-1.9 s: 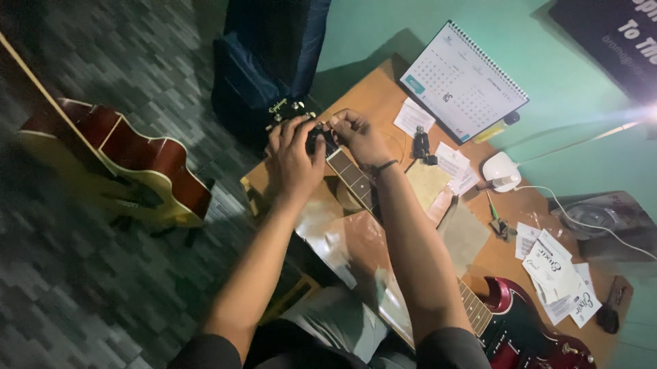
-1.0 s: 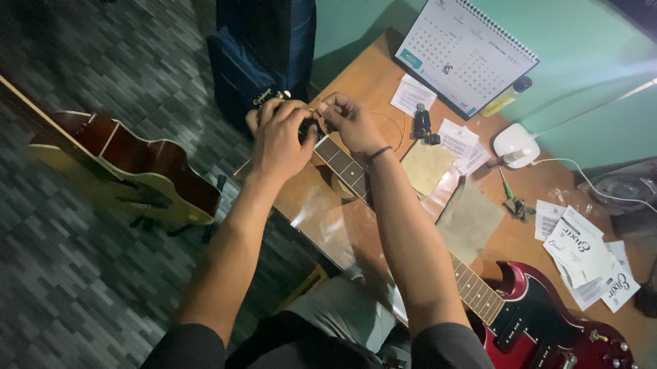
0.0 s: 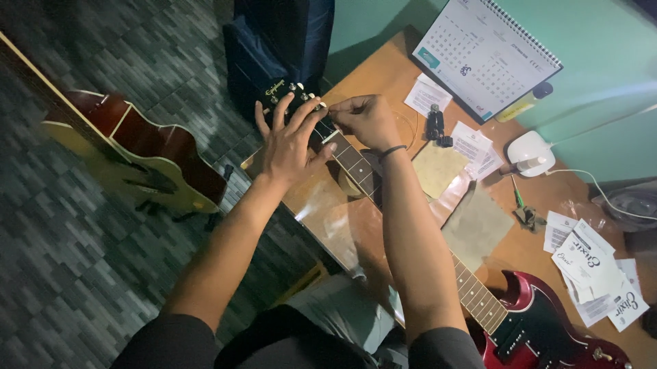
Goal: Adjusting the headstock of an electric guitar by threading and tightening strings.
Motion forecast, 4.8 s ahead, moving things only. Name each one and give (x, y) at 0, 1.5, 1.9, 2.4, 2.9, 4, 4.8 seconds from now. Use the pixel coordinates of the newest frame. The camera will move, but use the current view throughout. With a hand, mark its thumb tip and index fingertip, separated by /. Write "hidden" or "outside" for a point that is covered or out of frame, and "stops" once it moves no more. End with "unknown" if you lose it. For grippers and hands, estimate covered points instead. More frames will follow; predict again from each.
left hand: (333, 146)/(324, 113) (337, 143)/(326, 110) (325, 88)/(316, 97) (326, 107)/(313, 77) (322, 101)/(316, 91) (324, 105)/(319, 100) (325, 108)/(317, 104)

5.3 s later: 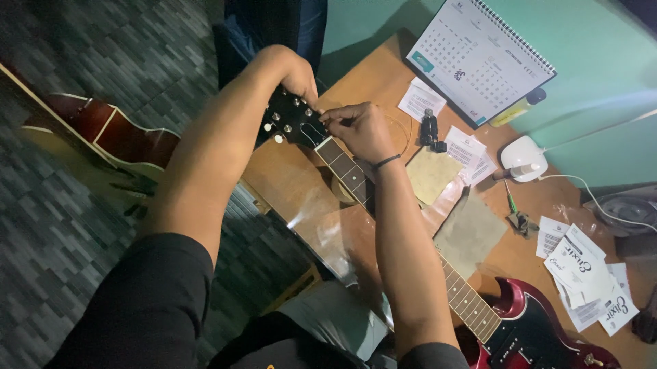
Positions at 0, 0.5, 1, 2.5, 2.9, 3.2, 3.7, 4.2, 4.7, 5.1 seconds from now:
left hand: (318, 113)/(314, 107) (324, 114)/(315, 106) (323, 108)/(315, 106) (325, 113)/(316, 101) (326, 112)/(315, 99) (326, 113)/(314, 106) (326, 109)/(313, 103) (324, 109)/(321, 106) (321, 108)/(316, 104) (333, 107)/(318, 105)

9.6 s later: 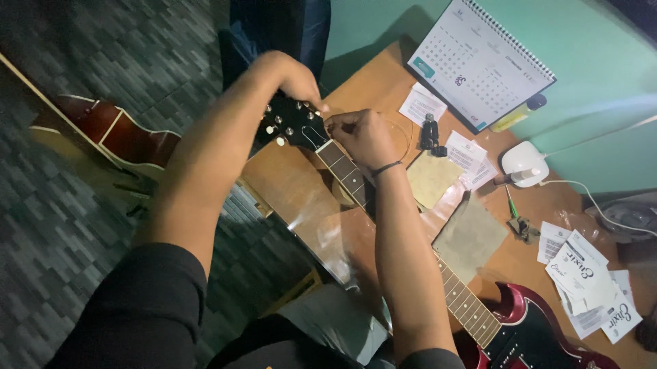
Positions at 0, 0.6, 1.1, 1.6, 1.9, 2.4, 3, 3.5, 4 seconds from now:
thin steel guitar string: (326, 124) (328, 123) (328, 125) (329, 125) (328, 124) (330, 125) (333, 127) (346, 148) (396, 220)
left hand: (329, 111)/(316, 105) (328, 116)/(320, 106) (328, 119)/(316, 109) (328, 115)/(317, 112) (329, 119)/(318, 113) (342, 103)/(327, 103) (332, 158)/(328, 124) (333, 168)/(334, 131) (368, 208)/(359, 170)
right hand: (337, 128)/(328, 132) (338, 128)/(328, 126) (340, 130)/(327, 128) (340, 128)/(328, 129) (338, 131)/(328, 129) (341, 132)/(330, 130) (341, 134)/(332, 126) (348, 153)/(344, 148) (400, 230)/(399, 218)

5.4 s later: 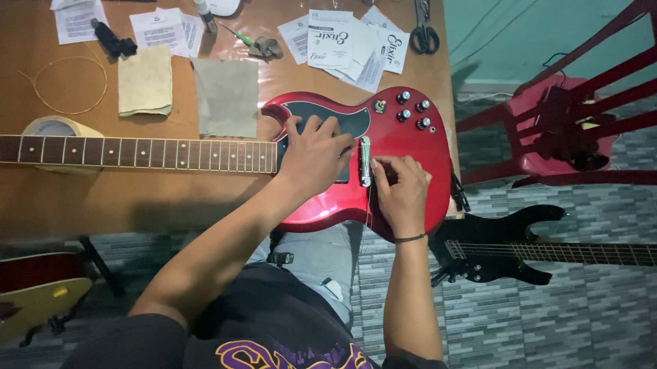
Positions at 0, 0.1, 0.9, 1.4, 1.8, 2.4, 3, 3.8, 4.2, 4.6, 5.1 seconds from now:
thin steel guitar string: (363, 149) (364, 150) (362, 145) (363, 145) (367, 149) (361, 144) (361, 145) (323, 146) (205, 156) (115, 155) (86, 149)
left hand: (346, 153)/(346, 147) (350, 153)/(351, 147) (347, 161)/(347, 149) (349, 165)/(347, 150) (356, 170)/(359, 156) (354, 169)/(352, 149) (356, 171)/(348, 152) (295, 183)/(285, 149) (162, 172)/(139, 149) (58, 181)/outside (22, 187)/outside
right hand: (372, 163)/(374, 161) (372, 165)/(374, 161) (369, 165)/(369, 151) (367, 168)/(370, 151) (370, 171)/(370, 150) (368, 171)/(373, 151) (363, 171)/(371, 142) (365, 170)/(363, 149) (264, 168)/(262, 152) (139, 170)/(124, 151) (97, 162)/(92, 149)

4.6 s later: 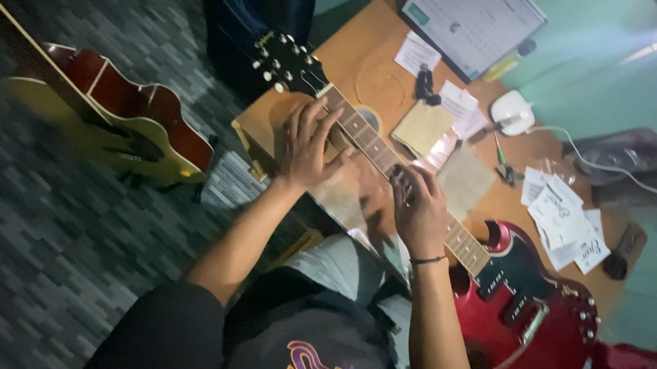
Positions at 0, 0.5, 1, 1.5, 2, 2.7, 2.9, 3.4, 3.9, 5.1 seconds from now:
thin steel guitar string: (392, 164) (383, 146) (382, 142) (410, 165) (418, 172) (536, 253) (594, 361) (553, 310) (569, 319) (598, 315)
left hand: (352, 151)/(342, 110) (341, 141)/(323, 102) (345, 145)/(321, 103) (347, 151)/(324, 108) (350, 152)/(324, 106) (337, 137)/(322, 130) (308, 105)/(307, 120) (483, 222)/(466, 226) (529, 318)/(538, 315) (652, 218)/outside
right hand: (395, 185)/(401, 167) (379, 158)/(388, 150) (379, 154)/(390, 145) (409, 168)/(413, 167) (413, 180)/(412, 180) (534, 253)/(539, 256) (599, 362)/outside (547, 311)/(553, 312) (590, 334)/(589, 331) (603, 325)/(593, 318)

